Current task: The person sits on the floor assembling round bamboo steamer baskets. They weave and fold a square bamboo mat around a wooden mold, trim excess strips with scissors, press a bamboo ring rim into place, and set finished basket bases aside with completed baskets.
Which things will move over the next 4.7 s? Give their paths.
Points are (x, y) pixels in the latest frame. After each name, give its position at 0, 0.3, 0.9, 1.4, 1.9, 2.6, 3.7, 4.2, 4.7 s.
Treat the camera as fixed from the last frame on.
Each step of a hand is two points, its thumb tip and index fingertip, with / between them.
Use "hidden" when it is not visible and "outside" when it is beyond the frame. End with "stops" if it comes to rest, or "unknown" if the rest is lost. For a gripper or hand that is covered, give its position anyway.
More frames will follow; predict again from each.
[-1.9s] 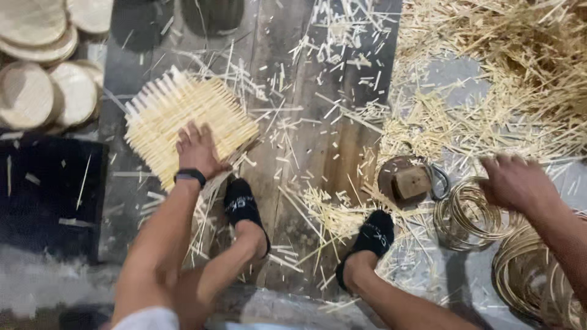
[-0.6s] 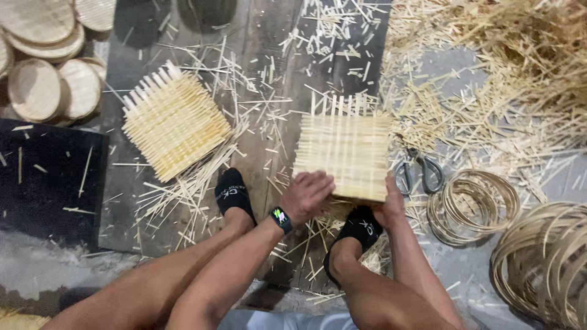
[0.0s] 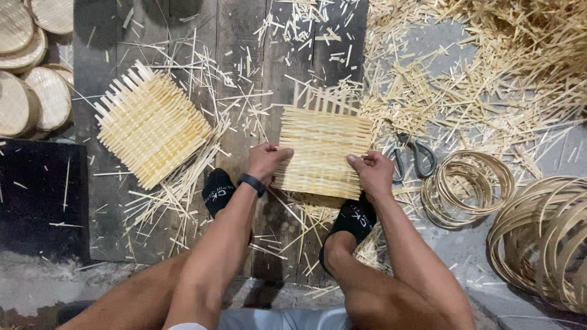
woven bamboo mat: (323, 150) (307, 146) (308, 154) stops
thin bamboo ring: hidden hidden (474, 195) (497, 191) (516, 211) (382, 241) (345, 186) (313, 142) (308, 146)
left hand: (291, 152)/(287, 149) (274, 149)/(269, 149) (240, 143)/(223, 130) (261, 143)/(250, 129) (356, 201)/(355, 187) (364, 168)/(372, 194) (306, 126)/(304, 147) (280, 133)/(277, 129) (275, 140)/(272, 135)
right hand: (349, 159)/(356, 158) (332, 151)/(336, 152) (473, 192)/(496, 191) (539, 204)/(541, 203) (557, 230)/(557, 233) (377, 212)/(384, 201) (401, 142)/(381, 159) (347, 140)/(351, 137) (339, 145)/(344, 139)

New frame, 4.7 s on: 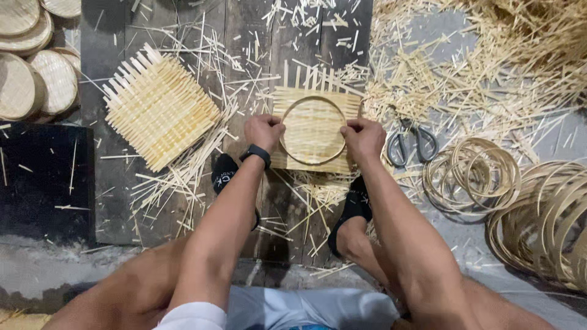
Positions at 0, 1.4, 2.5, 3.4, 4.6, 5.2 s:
woven bamboo mat: (315, 129) (327, 119) (329, 130) (336, 121) (335, 139) (332, 139)
round wooden mold with block handle: hidden hidden hidden (329, 130) (332, 146) (327, 147)
thin bamboo ring: (314, 131) (323, 131) (328, 120) hidden hidden hidden
metal scissors with dark handles: (410, 138) (410, 138) (410, 138) (423, 136) (364, 140) (373, 143)
left hand: (281, 125)/(278, 121) (317, 102)/(318, 100) (325, 125)/(315, 110) (337, 153)/(334, 114) (334, 163)/(338, 121) (322, 161)/(324, 124)
right hand: (344, 130)/(349, 124) (292, 166)/(302, 133) (433, 120)/(442, 126) (419, 152)/(412, 150) (371, 151)/(393, 140) (380, 145)/(392, 143)

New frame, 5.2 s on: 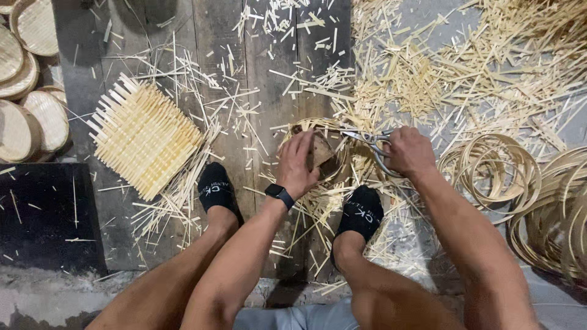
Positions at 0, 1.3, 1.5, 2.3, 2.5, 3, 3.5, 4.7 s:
round wooden mold with block handle: (318, 155) (318, 150) (315, 148) (316, 151) (316, 154) (321, 160) (324, 160) (338, 164)
metal scissors with dark handles: (371, 142) (359, 138) (370, 138) (360, 136) (368, 136) (408, 121) stops
left hand: (315, 170)/(312, 131) (331, 165)/(315, 125) (327, 161)/(298, 125) (334, 176)/(336, 139) (320, 181)/(332, 150) (308, 126)/(302, 130) (301, 120)/(298, 119) (315, 167)/(311, 148)
right hand: (379, 144)/(394, 140) (373, 150)/(391, 136) (376, 153)/(397, 144) (373, 151)/(395, 135) (380, 148)/(396, 149) (350, 153)/(353, 147) (352, 157)/(360, 153) (330, 170)/(348, 156)

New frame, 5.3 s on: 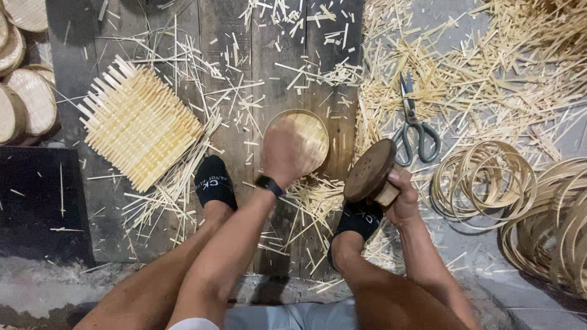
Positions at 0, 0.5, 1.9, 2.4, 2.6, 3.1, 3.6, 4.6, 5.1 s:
woven bamboo mat: (299, 142) (240, 25) (219, 16) stops
woven bamboo mat: (143, 126) (143, 126) (205, 100) (314, 140) (315, 141) stops
round wooden mold with block handle: (372, 174) (362, 191) (318, 130) hidden hidden hidden hidden hidden hidden
thin bamboo ring: (297, 142) (240, 25) (219, 16) stops
thin bamboo ring: hidden hidden hidden hidden hidden (491, 185) (494, 215) (344, 194) (328, 183)
left hand: (304, 142)/(290, 124) (248, 69)/(257, 57) (240, 143)/(237, 131) (306, 158)/(293, 134) (283, 143)/(268, 129) (265, 144)/(244, 130) (301, 129)/(300, 124) (312, 129)/(322, 147) (304, 125)/(296, 145)
right hand: (392, 175)/(375, 163) (380, 191)/(367, 176) (348, 152)/(342, 146) (345, 148)/(350, 146) (348, 147)/(351, 143) (453, 189)/(476, 189) (446, 225)/(434, 219) (356, 149)/(360, 124) (363, 136)/(363, 159)

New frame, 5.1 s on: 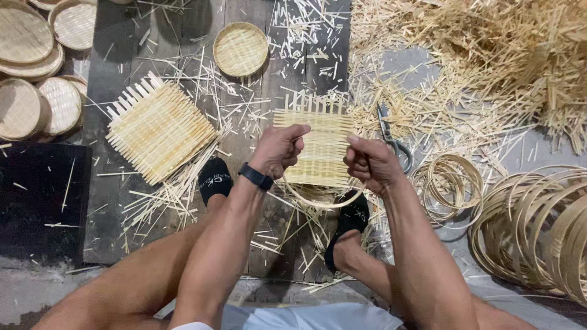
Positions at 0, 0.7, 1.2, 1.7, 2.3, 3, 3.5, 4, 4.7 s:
woven bamboo mat: (316, 147) (316, 147) (316, 147) (316, 147) (310, 145) (310, 146) (312, 149) (309, 156) (310, 153)
thin bamboo ring: (323, 174) (312, 153) (308, 153) (311, 153) (310, 154) (312, 156) (312, 156) hidden hidden
metal scissors with dark handles: (390, 139) (390, 139) (390, 139) (390, 139) (390, 139) (390, 139) (390, 139) (385, 146) (377, 168)
left hand: (306, 125)/(299, 141) (284, 147)/(280, 146) (280, 150)/(274, 138) (282, 147)/(279, 146) (289, 136)/(285, 130) (310, 123)/(311, 124) (314, 137)/(305, 128) (282, 189)/(290, 178) (308, 189)/(314, 143)
right hand: (351, 136)/(350, 156) (339, 147)/(343, 142) (335, 144)/(339, 142) (337, 144)/(342, 143) (316, 157)/(328, 134) (322, 129)/(331, 128) (355, 123)/(356, 127) (384, 171)/(397, 172) (366, 175)/(366, 187)

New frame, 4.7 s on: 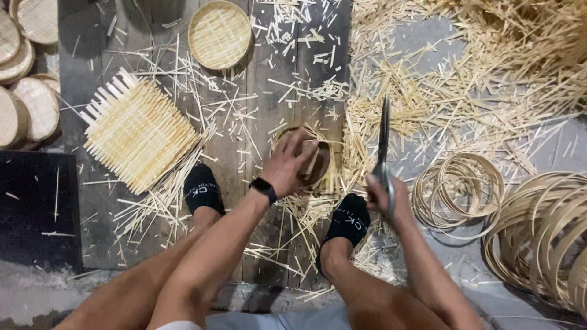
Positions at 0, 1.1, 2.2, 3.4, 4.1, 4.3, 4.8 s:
metal scissors with dark handles: (382, 167) (359, 161) (362, 163) (352, 155) stops
left hand: (305, 190)/(311, 139) (326, 178)/(303, 140) (326, 181)/(298, 139) (313, 182)/(303, 140) (325, 180)/(306, 141) (322, 180)/(305, 142) (318, 185)/(313, 145)
right hand: (368, 178)/(369, 189) (364, 178)/(389, 163) (363, 177)/(385, 164) (367, 165)/(379, 158) (359, 172)/(379, 158) (366, 164)/(376, 154) (361, 164)/(378, 157)

